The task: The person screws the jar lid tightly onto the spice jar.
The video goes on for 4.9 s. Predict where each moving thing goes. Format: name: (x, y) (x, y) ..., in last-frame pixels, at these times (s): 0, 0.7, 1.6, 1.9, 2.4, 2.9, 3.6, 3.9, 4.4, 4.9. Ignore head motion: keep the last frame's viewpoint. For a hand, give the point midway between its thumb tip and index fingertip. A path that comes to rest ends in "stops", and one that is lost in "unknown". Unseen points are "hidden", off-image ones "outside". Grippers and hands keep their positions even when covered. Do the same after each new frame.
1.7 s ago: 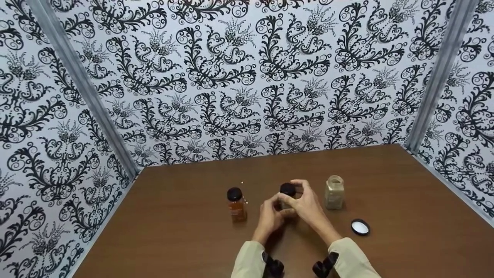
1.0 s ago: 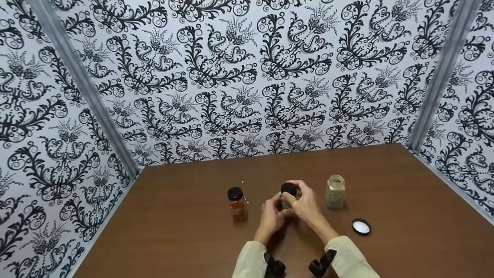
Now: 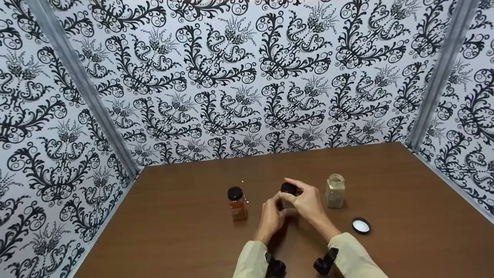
right hand: (284, 188) (285, 188) (291, 197) (289, 197) (288, 194) (286, 194) (289, 194) (287, 197) (289, 195) (289, 193)

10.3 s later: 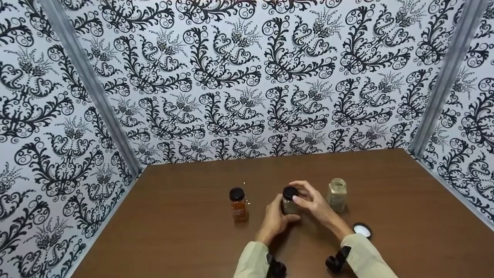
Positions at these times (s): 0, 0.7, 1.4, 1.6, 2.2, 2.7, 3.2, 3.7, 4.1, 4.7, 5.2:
left hand: (297, 210) (297, 209) (297, 209) (297, 209) (297, 210) (297, 210) (297, 210) (295, 206) (295, 197) (316, 187) (333, 195)
right hand: (293, 192) (294, 192) (293, 191) (293, 192) (290, 194) (289, 194) (290, 194) (292, 192) (305, 188) (335, 179) (356, 188)

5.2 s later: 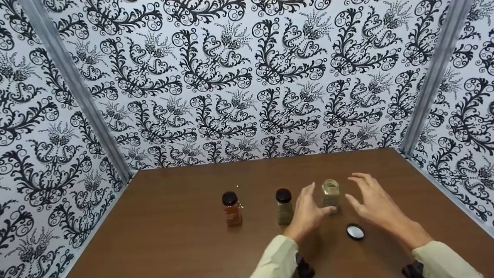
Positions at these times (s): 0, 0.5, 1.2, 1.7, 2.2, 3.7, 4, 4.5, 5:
black jar lid with white liner: (355, 232) (355, 232) (354, 230) (354, 215) (346, 183) (332, 183) stops
right hand: (348, 189) (348, 208) (343, 229) (349, 219) (339, 185) (335, 187) (334, 186) (333, 188) (336, 179)

